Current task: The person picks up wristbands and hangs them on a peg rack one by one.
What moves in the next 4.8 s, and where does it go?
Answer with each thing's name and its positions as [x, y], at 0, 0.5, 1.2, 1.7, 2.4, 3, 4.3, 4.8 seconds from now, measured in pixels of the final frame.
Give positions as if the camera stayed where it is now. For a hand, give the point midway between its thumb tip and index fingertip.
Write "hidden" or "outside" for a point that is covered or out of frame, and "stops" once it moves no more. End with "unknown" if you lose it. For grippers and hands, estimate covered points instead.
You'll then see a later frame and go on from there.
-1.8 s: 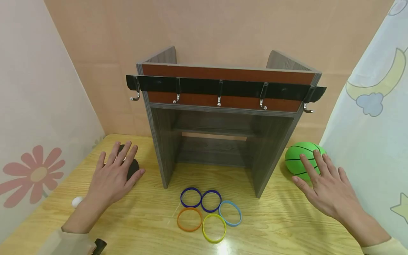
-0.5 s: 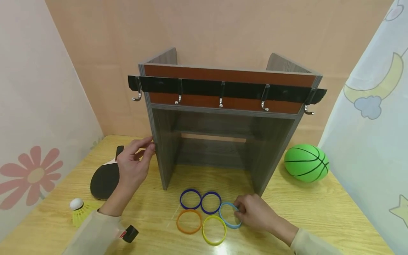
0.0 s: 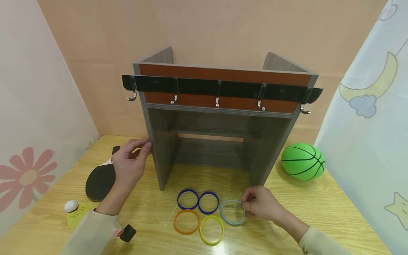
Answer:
light blue wristband: [233, 212] [228, 171] [180, 138] [149, 115] [142, 109] [137, 111] stops
right hand: [246, 209] [244, 182] [198, 149] [166, 130] [155, 123] [165, 140] [221, 201] [217, 199]

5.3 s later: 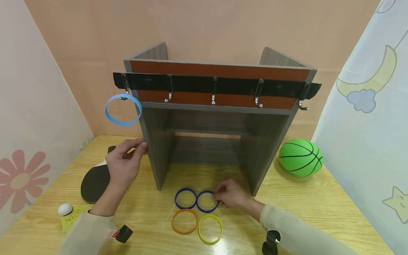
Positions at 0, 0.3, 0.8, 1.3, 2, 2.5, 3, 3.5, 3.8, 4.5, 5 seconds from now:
dark blue wristband: [207, 201] [209, 200] [213, 193] [214, 180] [203, 162] [188, 149] [174, 123] [175, 111] [177, 113] [167, 114] [167, 114]
right hand: [216, 199] [218, 196] [226, 194] [228, 188] [220, 175] [205, 163] [193, 140] [193, 128] [192, 129] [199, 134] [214, 159]

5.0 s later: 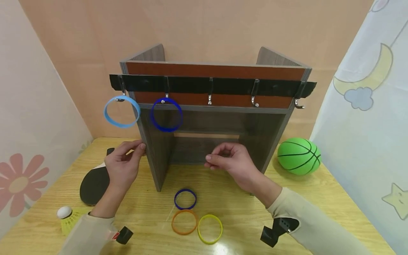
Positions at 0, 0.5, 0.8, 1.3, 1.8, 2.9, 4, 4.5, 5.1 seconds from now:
yellow wristband: [210, 229] [210, 229] [210, 229] [210, 229] [210, 229] [216, 229] [222, 201] [226, 179] [220, 157]
right hand: [212, 159] [218, 186] [220, 204] [220, 220] [220, 223] [225, 223] [240, 207] [246, 191] [237, 172]

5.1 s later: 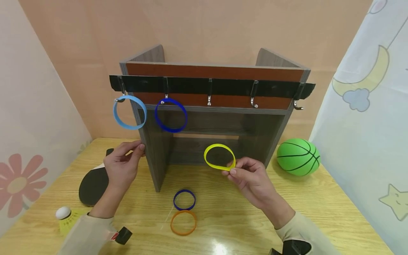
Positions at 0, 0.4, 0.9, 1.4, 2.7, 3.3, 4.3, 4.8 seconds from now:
yellow wristband: [219, 157] [216, 137] [216, 117] [213, 118] [208, 118] stops
right hand: [237, 173] [233, 155] [232, 137] [229, 135] [205, 183] [200, 217] [196, 223] [195, 223]

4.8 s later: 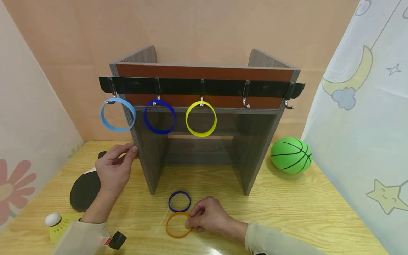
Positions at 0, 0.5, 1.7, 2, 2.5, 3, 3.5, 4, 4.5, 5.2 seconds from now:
orange wristband: [179, 225] [180, 230] [197, 229] [204, 214] [215, 187] [235, 149] [244, 123] [244, 116] [240, 118] [242, 120]
right hand: [190, 225] [193, 225] [214, 224] [221, 212] [234, 188] [252, 160] [260, 138] [257, 133] [252, 135] [235, 154]

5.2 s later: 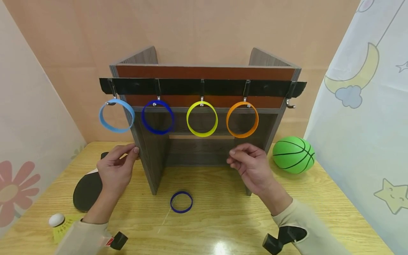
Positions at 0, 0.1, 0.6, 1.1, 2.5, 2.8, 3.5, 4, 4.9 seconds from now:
dark blue wristband: [181, 202] [181, 202] [181, 202] [181, 202] [182, 202] [185, 210] [192, 211] [203, 204] [232, 169]
right hand: [236, 154] [231, 160] [212, 188] [205, 198] [191, 206] [195, 206] [205, 210] [218, 205] [250, 175]

